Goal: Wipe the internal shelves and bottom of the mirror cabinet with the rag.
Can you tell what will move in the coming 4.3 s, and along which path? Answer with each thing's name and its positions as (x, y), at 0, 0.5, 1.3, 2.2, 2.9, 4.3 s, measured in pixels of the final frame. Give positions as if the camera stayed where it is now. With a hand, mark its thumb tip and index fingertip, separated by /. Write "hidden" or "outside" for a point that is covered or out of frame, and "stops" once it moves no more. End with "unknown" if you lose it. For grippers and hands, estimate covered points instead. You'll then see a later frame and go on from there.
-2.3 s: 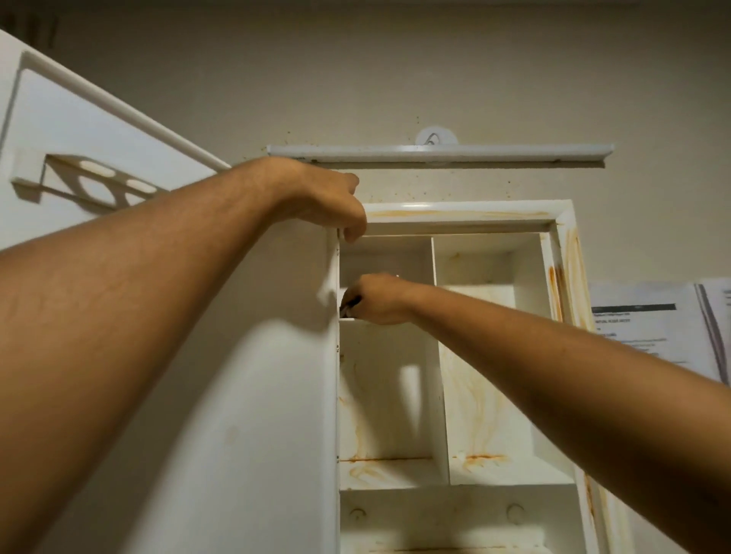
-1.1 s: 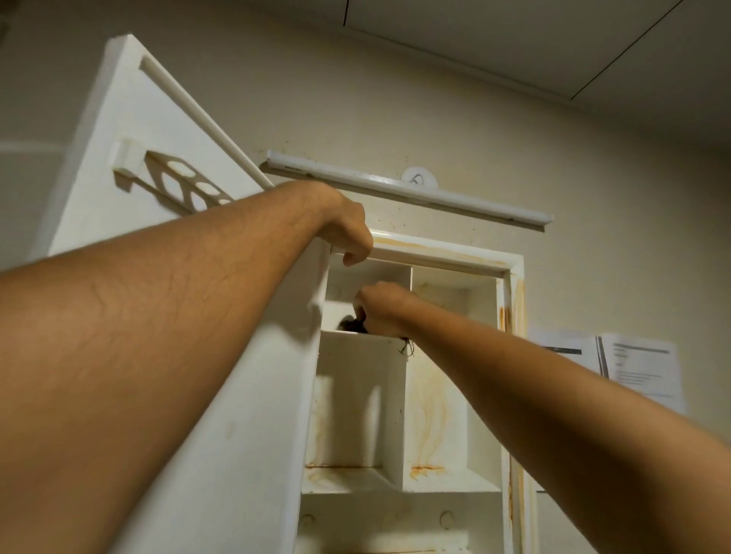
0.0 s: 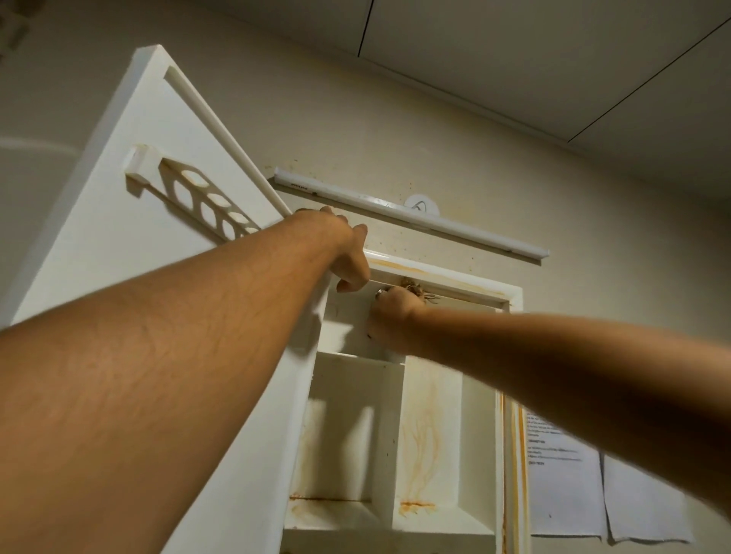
dark checkered rag: (412, 290) (406, 302) (369, 333) (370, 280) (354, 290) (323, 306)
left hand: (329, 285)/(353, 229) (334, 285)/(354, 231) (347, 268)/(363, 221) (361, 240)/(359, 210) (369, 246)/(359, 225) (372, 248)/(363, 225)
right hand: (384, 329)/(383, 326) (385, 341)/(383, 337) (373, 313)/(359, 319) (448, 242)/(386, 248) (437, 247)/(360, 258) (331, 318)/(321, 310)

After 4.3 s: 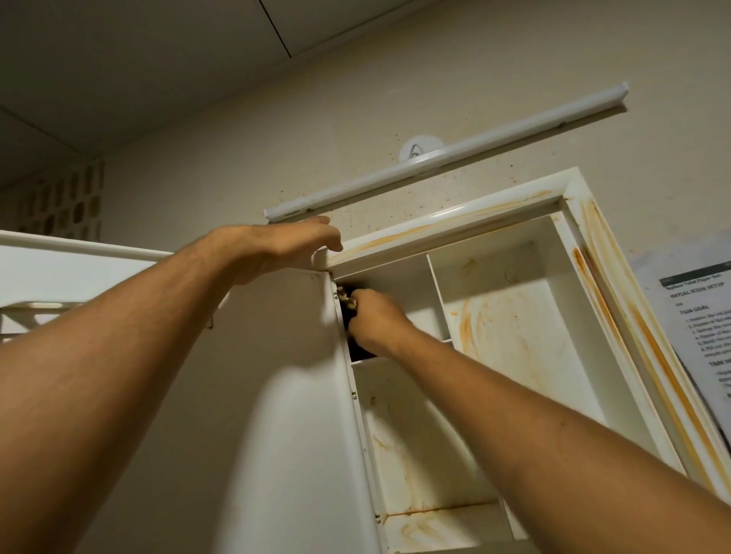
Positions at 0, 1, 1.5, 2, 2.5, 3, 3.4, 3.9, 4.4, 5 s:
dark checkered rag: (349, 314) (349, 311) (358, 330) (357, 302) (346, 316) (372, 297) (356, 318) (354, 323) (352, 325) (363, 333)
left hand: (340, 239)/(335, 218) (341, 259)/(330, 226) (327, 304)/(325, 226) (329, 304)/(326, 229) (328, 303)/(329, 229) (328, 307)/(327, 230) stops
right hand: (363, 322)/(350, 319) (352, 326)/(339, 326) (374, 336)/(364, 334) (369, 308)/(361, 308) (361, 331)/(349, 320) (382, 305)/(380, 308) (370, 332)/(364, 337) (364, 338)/(358, 334) (366, 316)/(361, 317) (374, 314)/(377, 303)

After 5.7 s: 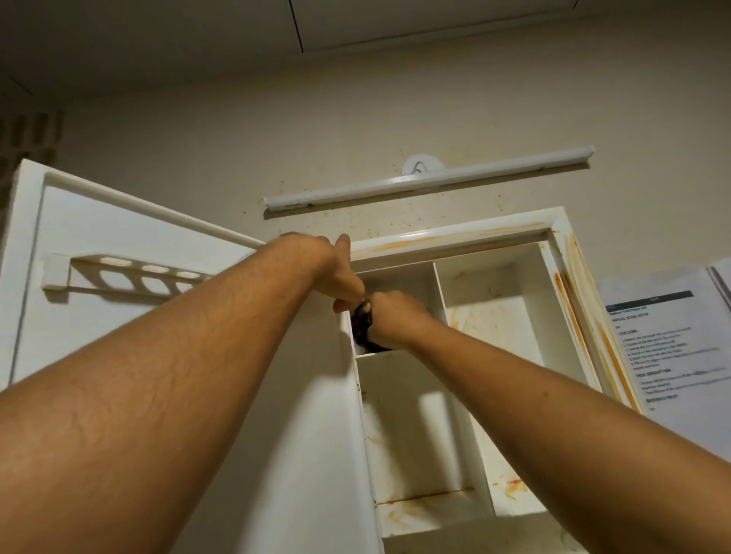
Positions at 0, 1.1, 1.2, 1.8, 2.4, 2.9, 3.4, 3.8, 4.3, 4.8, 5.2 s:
dark checkered rag: (362, 326) (363, 313) (367, 327) (407, 329) (399, 333) (386, 335) (359, 336) (359, 334) (358, 331) (400, 335) (431, 303)
left hand: (337, 304)/(345, 234) (344, 294)/(354, 216) (345, 293)/(353, 215) (347, 294)/(354, 219) (348, 292)/(353, 220) (349, 293)/(354, 221) (351, 290)/(356, 220) (350, 290)/(356, 220) (350, 291)/(355, 221) (348, 293)/(355, 222) (349, 300)/(360, 227)
right hand: (375, 330)/(371, 322) (380, 310)/(379, 306) (388, 322)/(386, 317) (400, 320)/(403, 314) (393, 335)/(402, 336) (386, 331)/(389, 333) (374, 337)/(367, 338) (368, 339)/(376, 342) (363, 344)/(368, 342) (398, 335)/(406, 334) (434, 296)/(427, 287)

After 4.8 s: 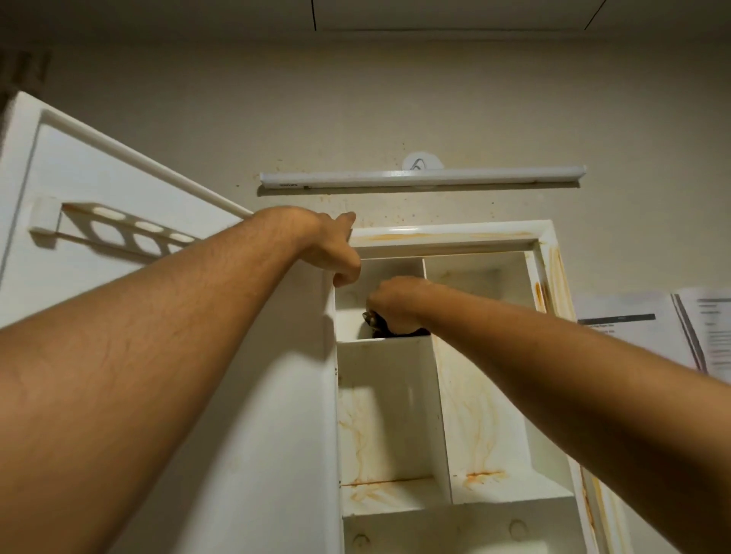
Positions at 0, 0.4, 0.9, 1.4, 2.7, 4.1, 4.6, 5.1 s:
dark checkered rag: (382, 326) (416, 298) (482, 287) (447, 286) (450, 376) (474, 285) (486, 287) (483, 289)
left hand: (336, 279)/(351, 209) (337, 285)/(355, 215) (404, 277)/(406, 194) (405, 290)/(405, 210) (417, 296)/(409, 210) (437, 357)/(421, 289) stops
right hand: (379, 325)/(387, 326) (420, 290)/(414, 281) (485, 305)/(488, 288) (433, 311)/(427, 293) (455, 394)/(438, 373) (455, 316)/(467, 289) (459, 315)/(485, 285) (459, 330)/(477, 290)

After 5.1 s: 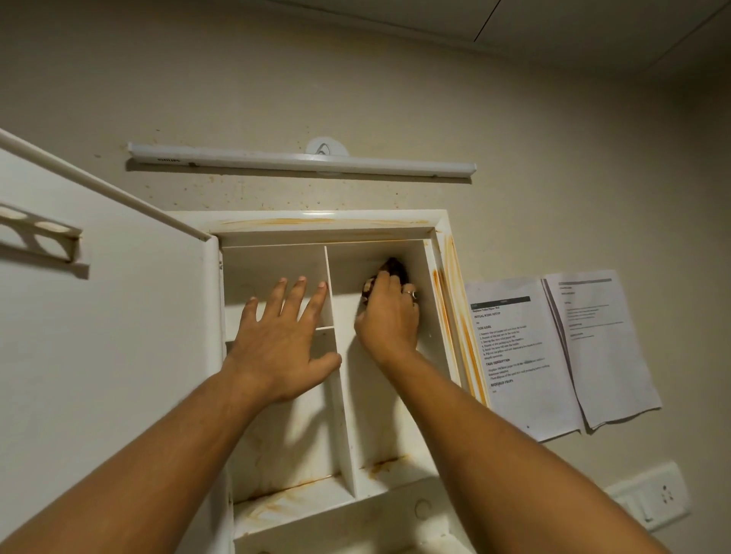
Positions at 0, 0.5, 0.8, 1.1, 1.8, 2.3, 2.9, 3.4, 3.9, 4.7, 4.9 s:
dark checkered rag: (388, 278) (362, 320) (363, 385) (363, 420) (376, 392) (414, 457) (357, 468) (363, 463) (370, 472) (370, 462) (376, 378)
right hand: (366, 320)/(383, 279) (366, 345)/(356, 320) (380, 377)/(368, 350) (363, 439)/(348, 415) (383, 390)/(363, 373) (416, 442)/(427, 440) (366, 476)/(367, 481) (384, 473)/(373, 473) (382, 479)/(371, 476) (381, 466)/(366, 468) (386, 389)/(364, 376)

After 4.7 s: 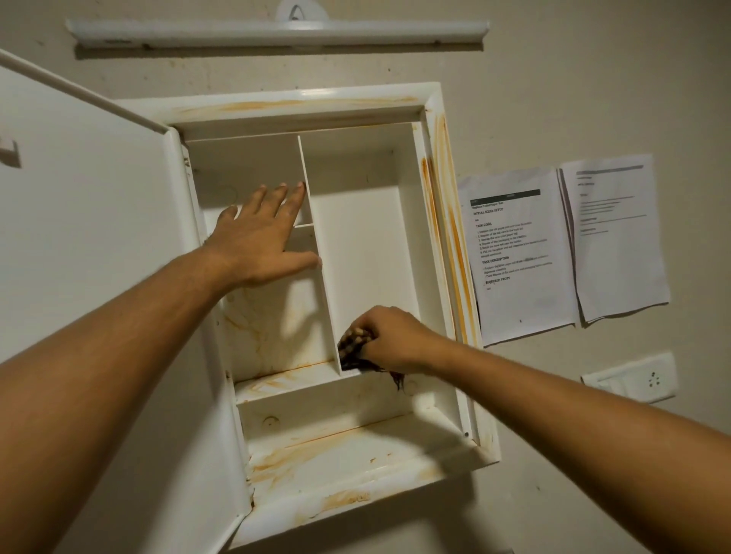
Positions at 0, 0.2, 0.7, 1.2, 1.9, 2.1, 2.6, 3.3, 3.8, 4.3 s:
dark checkered rag: (356, 347) (361, 274) (341, 316) (330, 249) (323, 192) (319, 157) (319, 167) (316, 173) (411, 154) (410, 162)
right hand: (366, 350)/(352, 352) (370, 284)/(349, 272) (335, 280)/(321, 286) (325, 239)/(316, 241) (312, 189)/(300, 192) (316, 173)/(307, 163) (319, 184)/(301, 174) (317, 172)/(297, 164) (397, 199)/(398, 192) (404, 210)/(407, 194)

